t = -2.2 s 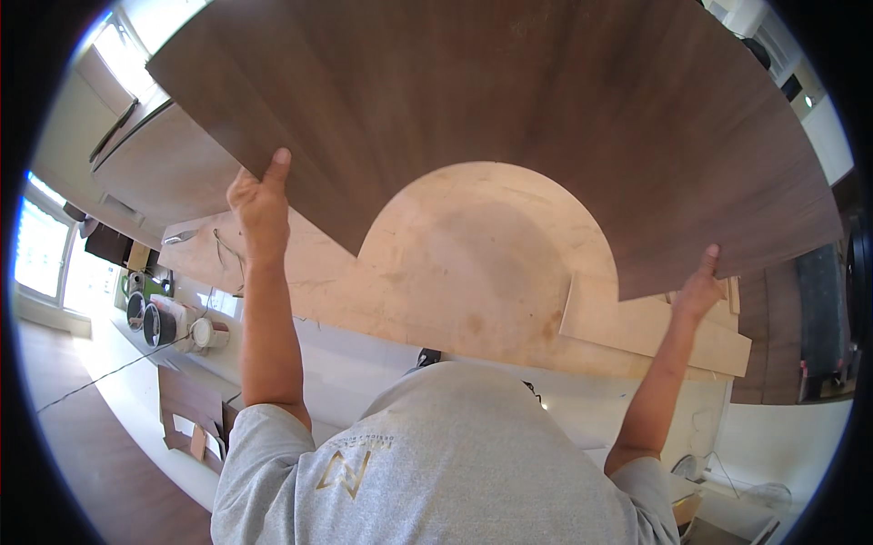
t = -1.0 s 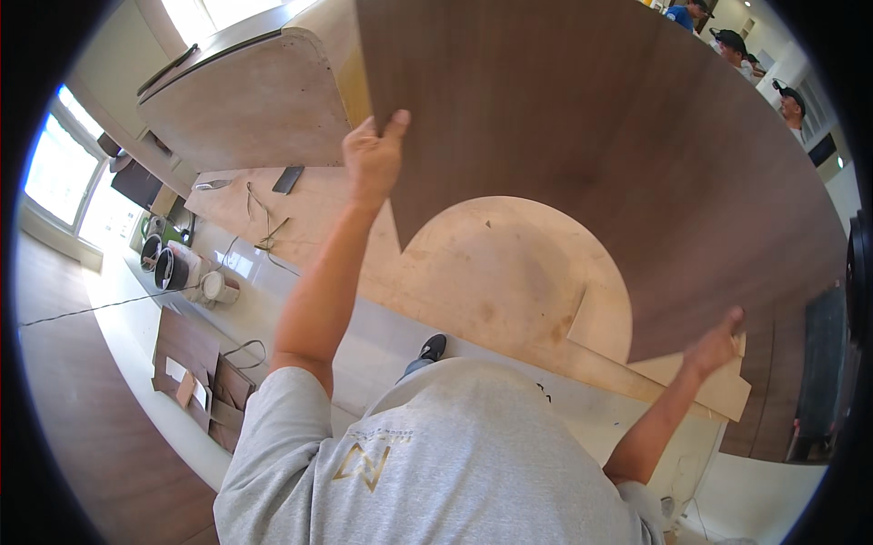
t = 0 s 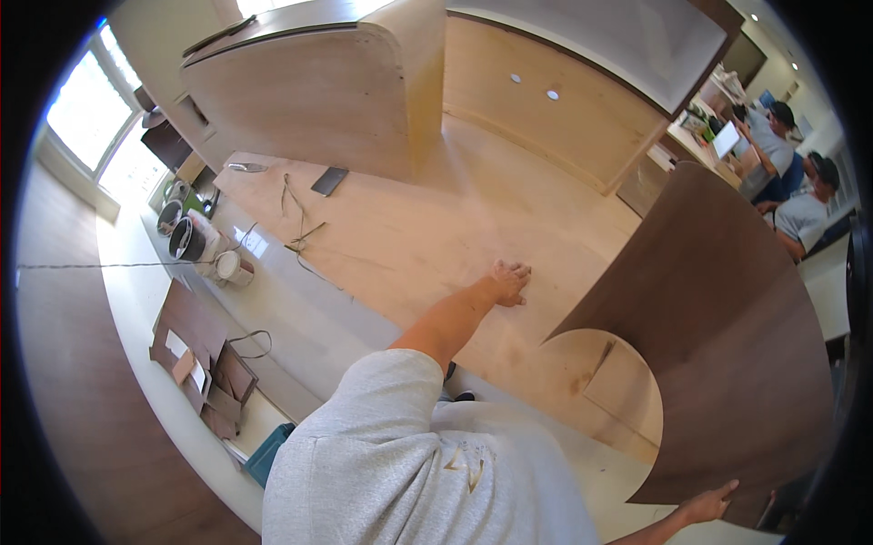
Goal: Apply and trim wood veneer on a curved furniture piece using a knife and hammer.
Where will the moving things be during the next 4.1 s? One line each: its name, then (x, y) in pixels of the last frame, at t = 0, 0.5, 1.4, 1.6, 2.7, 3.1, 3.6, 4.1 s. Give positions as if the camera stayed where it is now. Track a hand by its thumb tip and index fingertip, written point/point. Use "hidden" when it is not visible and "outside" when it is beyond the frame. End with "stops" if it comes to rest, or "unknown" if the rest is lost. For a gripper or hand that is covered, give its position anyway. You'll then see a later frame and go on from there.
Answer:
curved dark wood veneer sheet: (723, 320) (721, 302) (734, 336) (727, 321) (705, 275) (688, 243) (637, 186) (531, 226)
bunch of thin veneer trimmings: (299, 232) (299, 232) (299, 232) (299, 232) (299, 232) (273, 208) (295, 174) (310, 183)
left hand: (522, 299)/(528, 272) (534, 303)/(534, 274) (529, 301)/(531, 274) (533, 304)/(535, 275) (304, 253)/(288, 253) (286, 221)/(286, 222) (325, 187)/(322, 186) (333, 191)/(328, 193)
right hand: (737, 477)/(730, 482) (743, 451)/(742, 457) (728, 473)/(723, 480) (728, 467)/(725, 473) (756, 411)/(758, 413) (751, 399)/(765, 406) (735, 345)/(754, 352) (715, 275)/(717, 232)

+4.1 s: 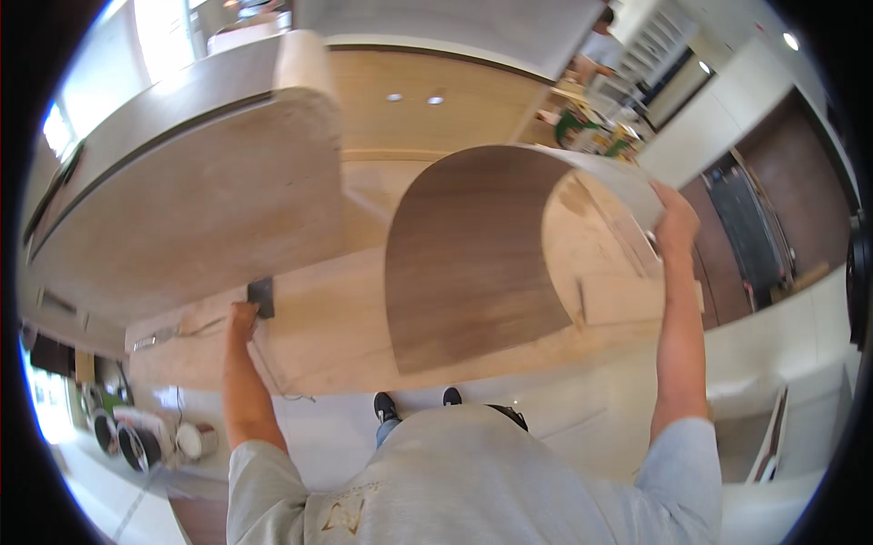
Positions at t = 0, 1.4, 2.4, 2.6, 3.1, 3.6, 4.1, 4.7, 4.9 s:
curved dark wood veneer sheet: (477, 232) (624, 227) (621, 214) (609, 209) (582, 202) (589, 207) (591, 209) (592, 212) (580, 206)
bunch of thin veneer trimmings: (218, 324) (335, 434) hidden hidden hidden hidden hidden hidden hidden
left hand: (240, 316)/(237, 320) (326, 439)/(330, 447) (354, 495)/(352, 503) (371, 487)/(364, 496) (414, 327)/(397, 315) (484, 274)/(475, 249) (487, 276)/(474, 254) stops
right hand: (647, 199)/(637, 170) (707, 206)/(713, 212) (667, 196)/(679, 187) (620, 219)/(628, 207) (588, 236)/(605, 219) (531, 213)/(539, 205) unknown

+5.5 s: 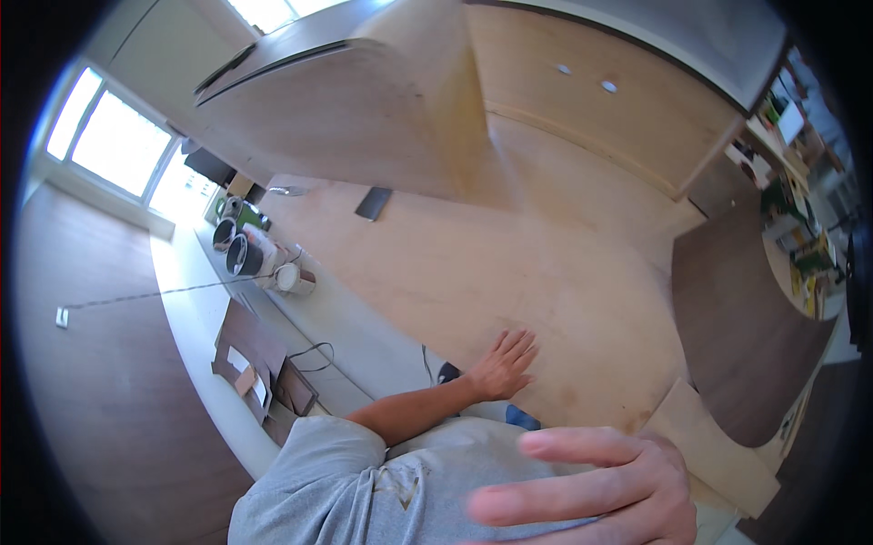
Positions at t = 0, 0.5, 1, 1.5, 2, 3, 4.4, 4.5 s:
silver utility knife: (285, 191) (285, 191) (285, 191) (285, 191) (286, 194) hidden (195, 300) (195, 300)
black rectangular sanding pad: (372, 203) (372, 203) (374, 199) (390, 196) (395, 196) (395, 202) (379, 206) (379, 206)
long dark veneer strip: (225, 68) (225, 68) (225, 68) (225, 68) (225, 68) (225, 68) (210, 220) (215, 233)
left hand: (528, 372)/(534, 339) (329, 327)/(322, 317) (303, 287)/(302, 284) (278, 213)/(275, 201) (291, 211)/(294, 210) (251, 350)/(252, 355) (223, 219)/(224, 223) (226, 234)/(226, 238)
right hand: outside (412, 285)/(423, 260) (369, 210)/(386, 193) (383, 207)/(395, 207) (394, 211)/(402, 215) (396, 213)/(410, 219) (326, 231)/(336, 226) (324, 231)/(333, 226)

